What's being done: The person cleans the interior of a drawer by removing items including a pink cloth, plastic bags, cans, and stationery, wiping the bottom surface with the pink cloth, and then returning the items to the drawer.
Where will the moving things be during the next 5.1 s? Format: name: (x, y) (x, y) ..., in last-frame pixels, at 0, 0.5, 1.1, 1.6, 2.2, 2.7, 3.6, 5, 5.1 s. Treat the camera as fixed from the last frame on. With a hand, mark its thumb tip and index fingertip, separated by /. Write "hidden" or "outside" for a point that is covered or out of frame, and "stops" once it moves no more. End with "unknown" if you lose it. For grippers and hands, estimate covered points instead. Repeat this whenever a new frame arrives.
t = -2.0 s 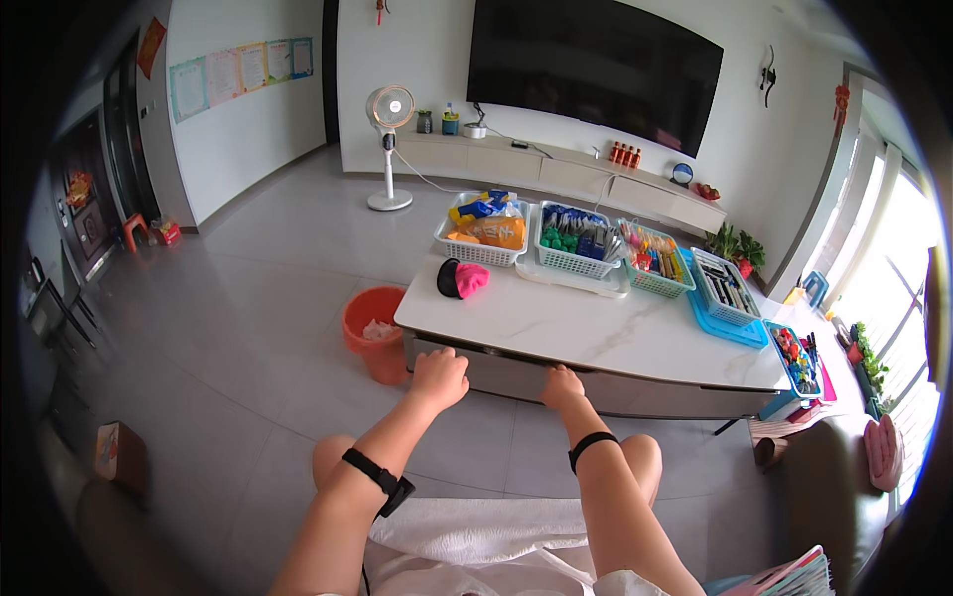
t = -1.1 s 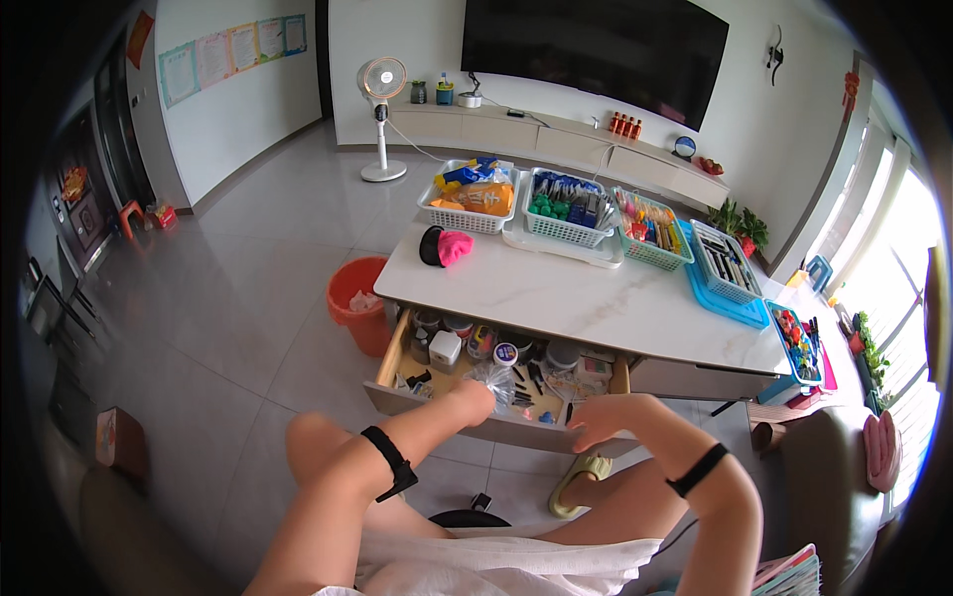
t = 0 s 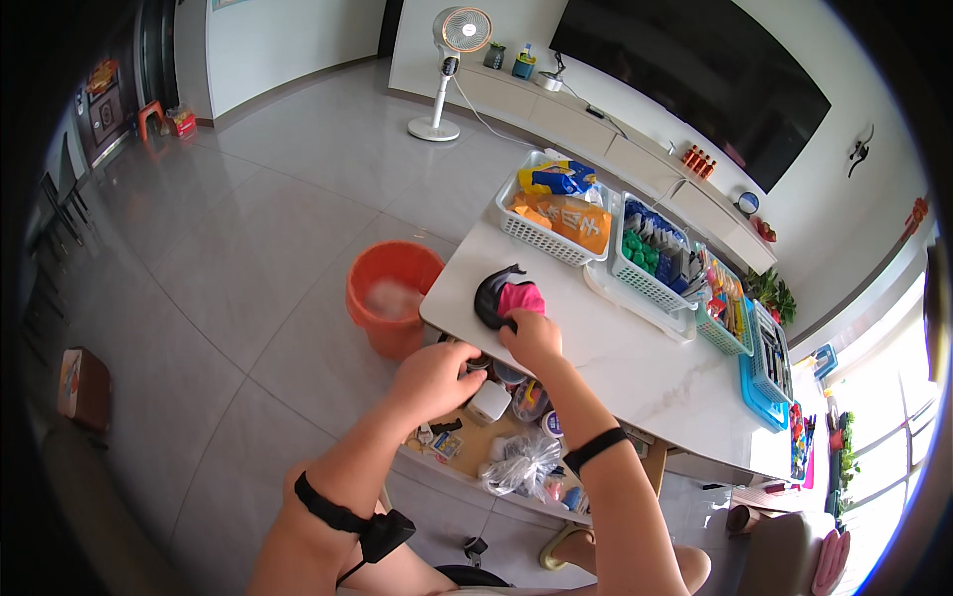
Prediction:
pink and black cloth: (509, 298) (531, 400) (586, 434) (530, 425) (474, 369) (441, 336) (436, 333) (418, 334) (416, 335)
knotted clear plastic bag: (521, 465) (521, 465) (521, 465) (521, 465) (538, 467) (627, 325) (635, 324) stops
white box container: (488, 401) (488, 401) (488, 401) (488, 401) (488, 401) (488, 401) (535, 380) (583, 283) (583, 283)
gray lidded cup: (469, 393) (469, 393) (469, 393) (469, 393) (469, 393) (469, 393) (469, 393) (480, 396) (503, 373)
left hand: (484, 377)/(475, 358) (532, 362)/(535, 371) (585, 426)/(587, 413) (524, 423)/(524, 389) (469, 371)/(458, 333) (440, 337)/(430, 310) (433, 331)/(426, 303) (415, 328)/(404, 303) (416, 329)/(406, 302)
right hand: (504, 331)/(512, 320) (533, 415)/(536, 412) (574, 450)/(578, 450) (546, 494)/(543, 481) (545, 447)/(551, 428) (644, 319)/(650, 315) (553, 385)/(566, 352) (491, 400)/(509, 380) (514, 381)/(535, 362)

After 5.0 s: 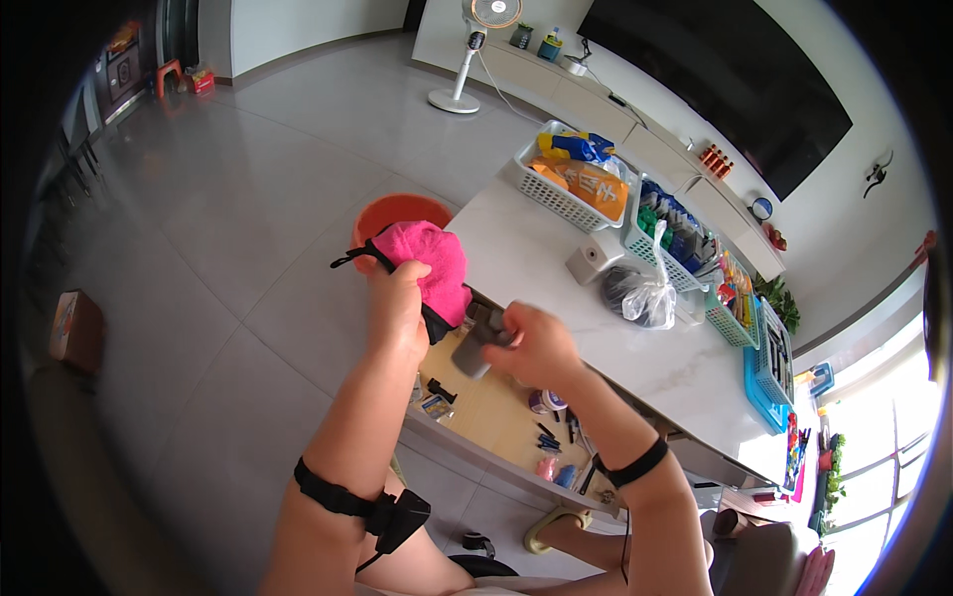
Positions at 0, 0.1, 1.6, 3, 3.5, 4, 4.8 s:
pink and black cloth: (423, 270) (420, 270) (548, 325) (495, 289) (502, 293) (522, 302) (514, 297)
gray lidded cup: (481, 346) (508, 323) (600, 270) stops
small dark jar: hidden hidden (607, 403) (621, 281) stops
purple and white gum bottle: (546, 399) (546, 399) (546, 399) (546, 399) (546, 399) (552, 409) (668, 345)
left hand: (420, 263)/(411, 238) (422, 263)/(414, 238) (554, 314)/(558, 299) (496, 277)/(495, 260) (507, 279)/(505, 261) (526, 289)/(526, 271) (518, 284)/(517, 267)
right hand: (492, 352)/(513, 334) (518, 333)/(542, 317) (602, 410)/(609, 396) (585, 292)/(621, 292) (586, 298)/(606, 287) (549, 419)/(560, 392) (608, 380)/(615, 365)

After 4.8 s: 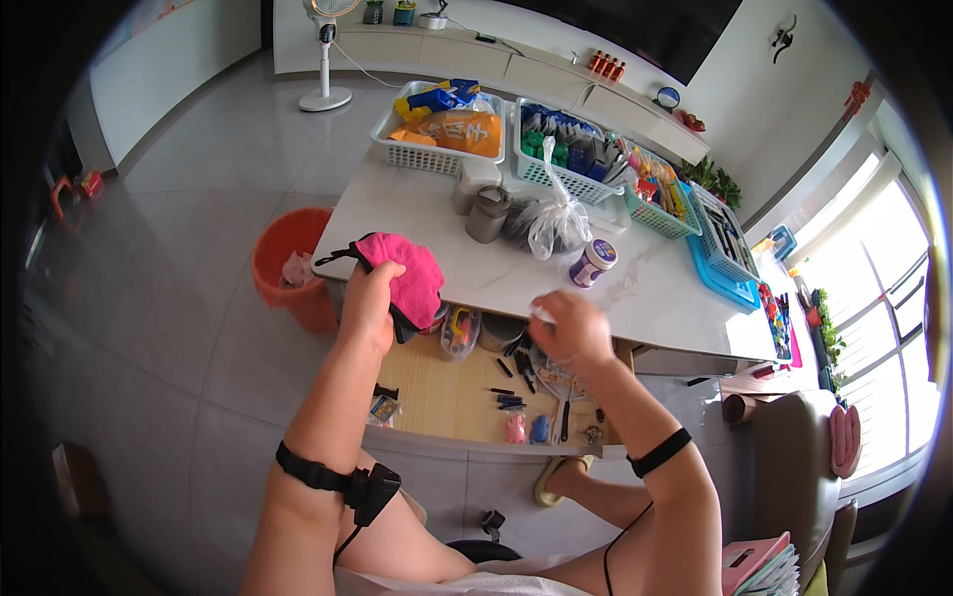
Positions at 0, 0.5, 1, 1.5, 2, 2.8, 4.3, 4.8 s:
pink and black cloth: (402, 277) (388, 275) (327, 265) (317, 274) (298, 271) (306, 274) (331, 274) (327, 276)
clear box with yellow handle: (460, 331) (458, 326) (449, 263) (449, 209) stops
clear round jar: hidden hidden (380, 312) (380, 312) (367, 323) (388, 214) stops
packet of wooden sticks: hidden hidden hidden hidden hidden (369, 327) (435, 237) (435, 237)
left hand: (398, 264)/(396, 246) (376, 263)/(372, 245) (327, 251)/(325, 237) (304, 259)/(297, 247) (288, 260)/(274, 248) (295, 260)/(280, 247) (321, 262)/(309, 247) (322, 262)/(317, 248)
right hand: (537, 322)/(539, 304) (440, 339)/(475, 330) (462, 296)/(494, 268) (394, 310)/(391, 292) (389, 340)/(387, 329) (362, 341)/(380, 329) (409, 336)/(451, 306) (403, 338)/(448, 311)

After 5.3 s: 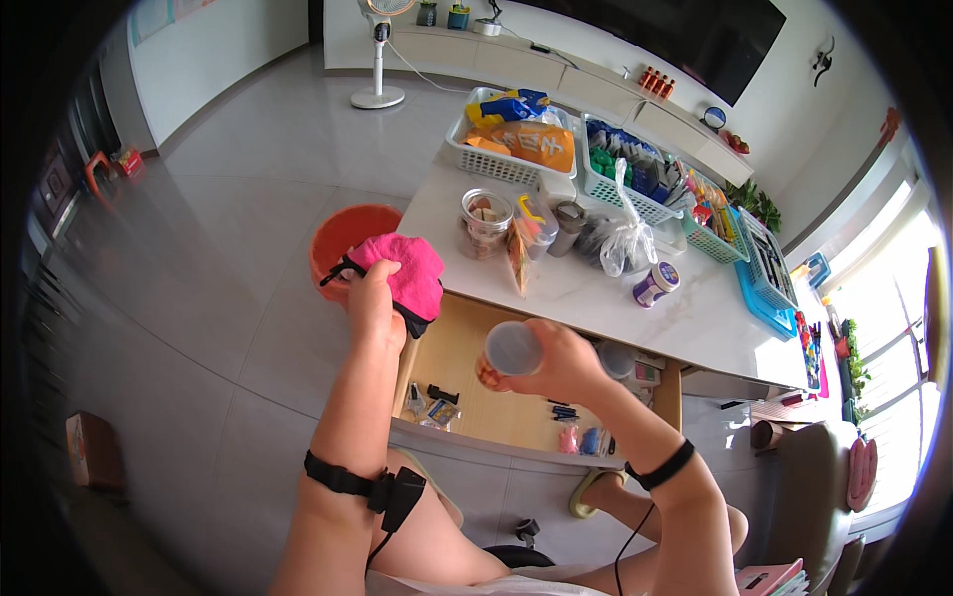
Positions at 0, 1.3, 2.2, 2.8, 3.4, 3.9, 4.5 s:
pink and black cloth: (402, 276) (406, 279) (410, 279) (417, 279) (434, 285) (481, 355) (503, 386)
red can with plastic lid: (508, 355) (585, 266) stops
bunch of small packets and a black item: (435, 407) (423, 413) (513, 348) (508, 255) (517, 281) stops
left hand: (393, 260)/(384, 248) (402, 264)/(395, 250) (407, 262)/(403, 249) (410, 266)/(411, 255) (430, 265)/(416, 247) (480, 326)/(478, 311) (504, 370)/(508, 370)
right hand: (512, 376)/(532, 329) (449, 431)/(412, 408) (504, 354)/(502, 334) (508, 272)/(527, 252) (541, 339)/(549, 305) (555, 432)/(550, 430) (538, 448)/(533, 442)

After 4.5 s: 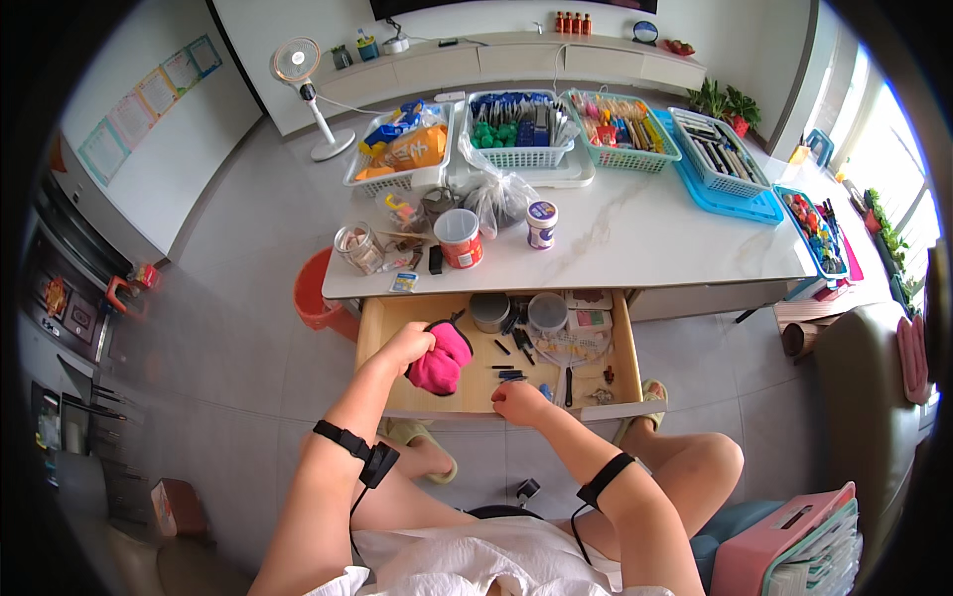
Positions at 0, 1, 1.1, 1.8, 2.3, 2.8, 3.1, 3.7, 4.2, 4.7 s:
pink and black cloth: (439, 358) (450, 376) (444, 379) (508, 306) (587, 310) (618, 277) (618, 277) (617, 275) (589, 280) (629, 249)
round metal tin: (488, 311) (479, 331) (480, 327) (516, 238) (509, 243) stops
clear lidded tub: (546, 313) (533, 341) (542, 323) (593, 224) (593, 210) stops
bunch of black pen caps: (523, 337) hidden hidden hidden hidden (518, 316) (518, 318) (526, 324) (566, 306) (576, 234)
left hand: (435, 344)/(441, 343) (484, 355)/(463, 321) (485, 353)/(463, 316) (532, 263)/(511, 229) (567, 276)/(562, 268) (515, 328)/(514, 303) (521, 327)/(516, 300) (515, 324)/(512, 315) (573, 310)/(564, 312) (575, 250)/(572, 244)
right hand: (494, 405)/(495, 401) (540, 368)/(533, 325) (551, 352)/(541, 304) (592, 251)/(609, 214) (601, 276)/(594, 277) (632, 243)/(623, 248) unknown

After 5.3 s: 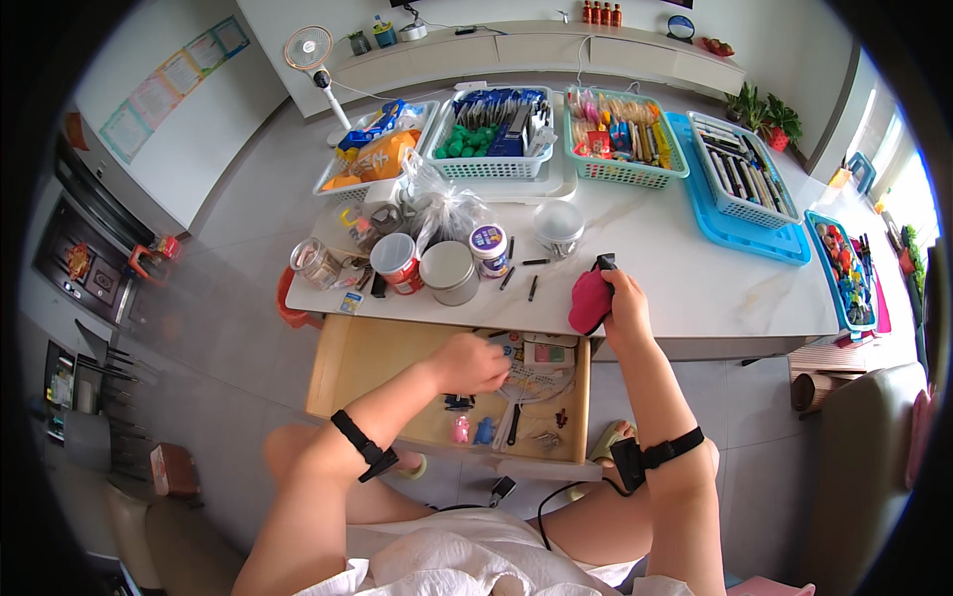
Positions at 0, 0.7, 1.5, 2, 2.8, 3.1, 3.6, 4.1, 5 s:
pink and black cloth: (591, 298) (584, 297) (606, 271) (611, 279) stops
black pen cap: (496, 334) (517, 318) (544, 299) hidden hidden hidden hidden hidden hidden
left hand: (497, 369)/(492, 364) (499, 321)/(492, 302) (542, 312)/(537, 322) (510, 319)/(503, 303) (427, 352)/(427, 333) (418, 359)/(418, 342) (393, 353)/(390, 346) (446, 371)/(449, 361) (466, 387)/(470, 383)
right hand: (608, 272)/(602, 271) (593, 276)/(591, 271) (587, 287)/(586, 270) (563, 323)/(561, 317) (463, 369)/(488, 347) (458, 385)/(466, 357) (481, 379)/(481, 365) (487, 371)/(498, 364) (474, 405)/(479, 380)

